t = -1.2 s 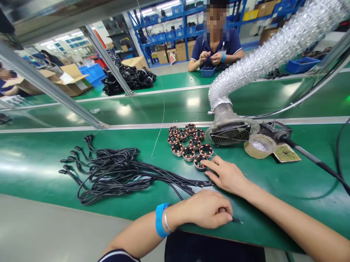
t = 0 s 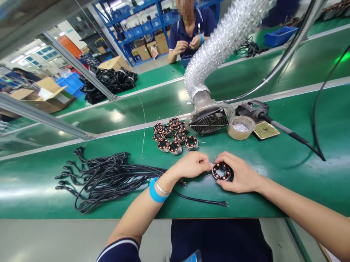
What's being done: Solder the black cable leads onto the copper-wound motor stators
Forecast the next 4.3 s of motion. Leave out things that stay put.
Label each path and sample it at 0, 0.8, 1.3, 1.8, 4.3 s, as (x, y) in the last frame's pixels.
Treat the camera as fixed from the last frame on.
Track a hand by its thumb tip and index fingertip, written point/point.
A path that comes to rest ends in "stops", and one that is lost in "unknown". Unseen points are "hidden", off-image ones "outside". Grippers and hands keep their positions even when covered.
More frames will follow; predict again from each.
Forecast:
black cable: (183, 196) (183, 196) (183, 196) (183, 196) (169, 188)
soldering iron: (282, 128) (282, 128) (282, 128) (276, 122) (303, 162)
thin silver solder wire: (145, 124) (145, 124) (145, 124) (146, 122) (141, 93)
left hand: (216, 164)/(206, 169) (215, 178)/(210, 179) (204, 186)/(205, 185) (144, 157)/(146, 155) (213, 210)/(217, 199)
right hand: (220, 178)/(216, 166) (218, 179)/(215, 165) (223, 179)/(219, 162) (272, 122)/(286, 113) (282, 151)/(292, 141)

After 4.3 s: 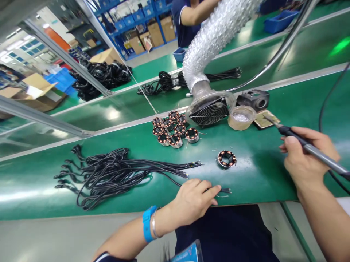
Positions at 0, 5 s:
black cable: (172, 180) (135, 180)
soldering iron: (306, 146) (251, 72)
thin silver solder wire: (137, 83) (74, 80)
left hand: (217, 199)/(220, 188) outside
right hand: (284, 137)/(293, 127) (247, 138)/(283, 97)

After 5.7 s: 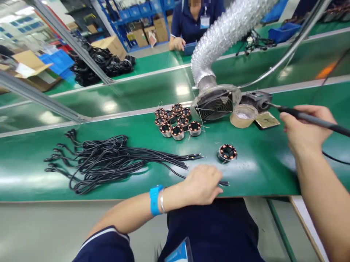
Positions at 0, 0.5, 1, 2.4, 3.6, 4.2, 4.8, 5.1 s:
black cable: (174, 172) (162, 159) (172, 158) (167, 154) stops
soldering iron: (309, 118) (264, 136) (241, 143) (239, 145) (260, 145) (252, 146) (251, 153) (250, 151)
thin silver solder wire: (154, 74) (146, 66) (157, 59) (159, 67) (163, 78) stops
left hand: (223, 191)/(218, 184) (210, 131)/(207, 137) (216, 137)/(213, 145) (219, 145)/(213, 154) (213, 144)/(211, 148) (212, 145)/(213, 150) stops
right hand: (284, 111)/(296, 106) (241, 128)/(240, 121) (221, 140)/(226, 131) (223, 146)/(218, 139) (244, 149)/(240, 141) (238, 150)/(234, 142) (241, 157)/(235, 147) (241, 155)/(234, 145)

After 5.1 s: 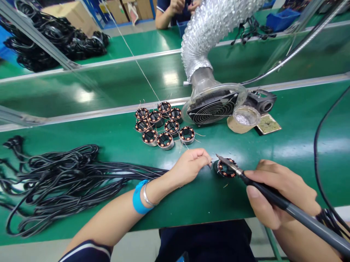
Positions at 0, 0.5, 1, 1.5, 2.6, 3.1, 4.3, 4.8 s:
black cable: (150, 178) (149, 179) (148, 181) (151, 185) (155, 189) (156, 188) (157, 189) (153, 190)
soldering iron: (279, 202) (262, 181) (247, 184) (245, 178) (293, 193) (292, 200) (304, 209) (258, 195)
thin silver solder wire: (141, 70) (144, 68) (151, 64) (140, 65) (143, 73) (143, 75) (143, 76) (146, 70)
left hand: (209, 160)/(210, 165) (211, 162)/(209, 168) (216, 165)/(211, 172) (213, 164)/(208, 169) (211, 166)/(210, 172) (212, 166)/(209, 174) (212, 165)/(209, 173) (214, 167)/(210, 179)
right hand: (250, 184)/(245, 174) (232, 162)/(231, 154) (224, 169)/(220, 169) (225, 163)/(223, 160) (263, 183)/(255, 174) (257, 190)/(251, 179) (267, 192)/(263, 179) (228, 177)/(227, 174)

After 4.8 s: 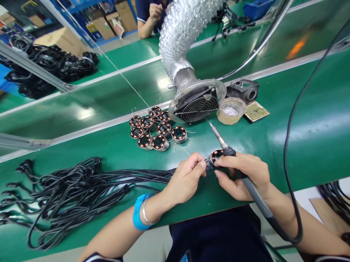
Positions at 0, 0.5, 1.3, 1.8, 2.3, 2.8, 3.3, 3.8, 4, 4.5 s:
soldering iron: (244, 179) (233, 174) (235, 186) (236, 189) (233, 185) (241, 182) (241, 176) (243, 179) (237, 184) (240, 182)
thin silver solder wire: (127, 82) (116, 81) (124, 77) (126, 78) (120, 82) (120, 82) (119, 83) (129, 80) (124, 83) (129, 80)
left hand: (206, 160)/(204, 172) (209, 167)/(211, 173) (207, 162)/(203, 175) (207, 164)/(203, 178) (210, 167)/(207, 179) (210, 169)/(205, 180) (208, 175)/(206, 175) (211, 173)/(208, 177) (210, 176)/(209, 182) (214, 174)/(211, 178)
right hand: (218, 168)/(215, 164) (214, 163)/(208, 160) (215, 170)/(207, 171) (217, 172)/(209, 171) (214, 170)/(208, 169) (218, 172)/(213, 168) (215, 171)/(216, 157) (221, 171)/(218, 161) (217, 173)/(212, 170) (217, 174)/(213, 165)

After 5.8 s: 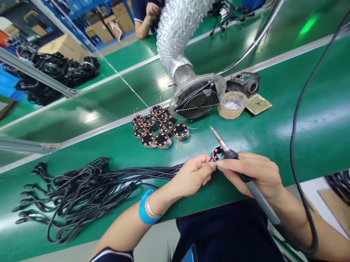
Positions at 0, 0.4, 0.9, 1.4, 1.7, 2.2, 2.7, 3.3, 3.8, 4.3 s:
black cable: (151, 185) (153, 186) (155, 190) (158, 192) (158, 192) (158, 192) (159, 193) (159, 192) (159, 192) (153, 190)
soldering iron: (247, 180) (249, 168) (253, 175) (280, 185) (305, 194) (296, 212) (310, 213) (318, 204) (294, 136) (249, 167)
thin silver solder wire: (126, 83) (128, 84) (123, 84) (125, 89) (125, 90) (126, 90) (127, 90) (126, 90) (121, 84) (126, 80)
left hand: (220, 161)/(210, 172) (218, 158)/(208, 167) (214, 159)/(209, 171) (215, 162)/(211, 173) (216, 162)/(211, 174) (216, 163)/(210, 174) (216, 162)/(211, 175) (216, 162)/(211, 174) (217, 162)/(212, 174) (215, 164)/(208, 164)
right hand: (226, 166)/(218, 166) (224, 163)/(223, 158) (228, 165)/(226, 157) unknown

